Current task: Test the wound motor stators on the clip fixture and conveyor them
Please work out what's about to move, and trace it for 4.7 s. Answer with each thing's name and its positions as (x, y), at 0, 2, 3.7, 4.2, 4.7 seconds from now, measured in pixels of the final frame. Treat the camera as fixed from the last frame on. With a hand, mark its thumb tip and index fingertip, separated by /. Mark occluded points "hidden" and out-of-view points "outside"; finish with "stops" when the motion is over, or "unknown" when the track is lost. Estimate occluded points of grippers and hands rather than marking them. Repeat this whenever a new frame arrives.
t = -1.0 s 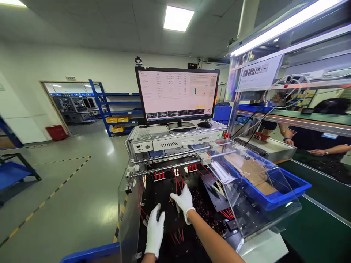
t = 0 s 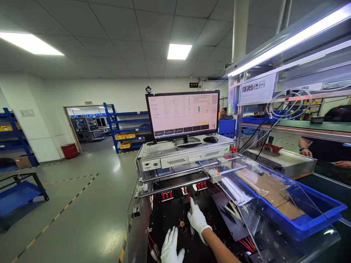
white test clip on red leads: (192, 226) (209, 218) hidden hidden (194, 222)
left hand: (178, 254)/(176, 229) (188, 221)/(183, 221) (190, 238)/(192, 236) (190, 245)/(189, 241) (194, 234)/(195, 236)
right hand: (191, 213)/(192, 198) outside (201, 213)/(203, 203) unknown

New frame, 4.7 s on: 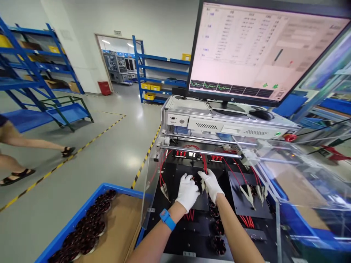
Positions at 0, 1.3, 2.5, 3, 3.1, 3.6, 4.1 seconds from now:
clear acrylic sliding guard: (304, 186) (304, 186) (304, 186) (263, 188) (253, 188) (216, 190) (216, 190)
white test clip on red leads: (165, 191) (165, 191) (175, 183) stops
white test clip on red leads: (247, 194) (247, 194) (247, 194) (247, 194) (247, 194) (247, 194) (252, 186)
white test clip on red leads: (261, 194) (261, 194) (261, 194) (261, 194) (261, 194) (261, 194) (263, 184)
white test clip on red leads: (266, 191) (266, 191) (266, 191) (272, 187) (274, 186) (279, 183) hidden
left hand: (199, 192)/(200, 194) (196, 192)/(199, 190) (175, 180)/(167, 177) unknown
right hand: (199, 171)/(201, 171) (212, 173)/(209, 174) unknown

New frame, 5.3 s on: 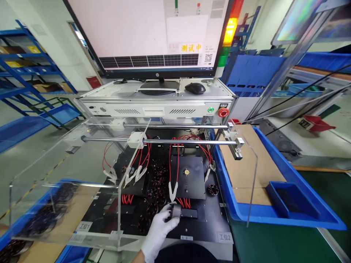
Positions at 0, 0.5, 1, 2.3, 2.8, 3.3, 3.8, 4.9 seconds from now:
white test clip on red leads: (208, 173) (210, 168) hidden (199, 170) (203, 170) (194, 168) (206, 170) (191, 163)
copper-wound motor stator: (172, 212) (159, 184) (186, 171) stops
left hand: (177, 218)/(179, 214) (167, 184)/(168, 179) (185, 178)/(190, 174) (186, 179)/(187, 177) (192, 183)/(194, 184) (194, 184)/(195, 184) (191, 182)/(193, 181) (194, 181)/(193, 181)

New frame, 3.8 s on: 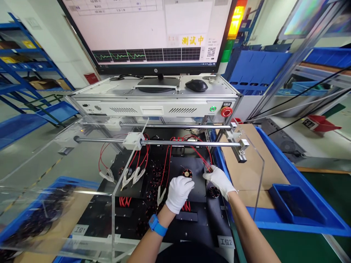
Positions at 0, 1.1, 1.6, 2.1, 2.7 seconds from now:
white test clip on red leads: (161, 195) (161, 195) (161, 195) (166, 189) (173, 182)
white test clip on red leads: (208, 175) (193, 171) (193, 171) (193, 171) hidden
white test clip on red leads: hidden (211, 172) (207, 178) (206, 176) (206, 174)
left hand: (192, 185)/(193, 184) (194, 184)/(193, 184) (195, 184)/(193, 184) (174, 189)/(169, 180) (171, 172)/(166, 172)
right hand: (204, 175)/(206, 173) (206, 167)/(215, 161) (207, 161)/(208, 156) unknown

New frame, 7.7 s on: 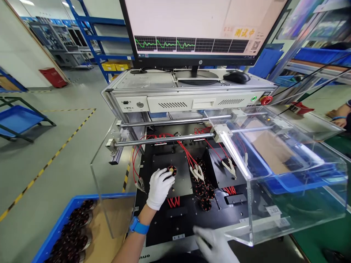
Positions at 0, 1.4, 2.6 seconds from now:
white test clip on red leads: (195, 173) (183, 174) (181, 169)
white test clip on red leads: (200, 172) (187, 179) (189, 171)
left hand: (172, 179)/(175, 179) (180, 183)/(180, 184) (178, 180)/(179, 180)
right hand: (194, 222)/(188, 214) (181, 161)/(182, 156) (188, 155)/(192, 148)

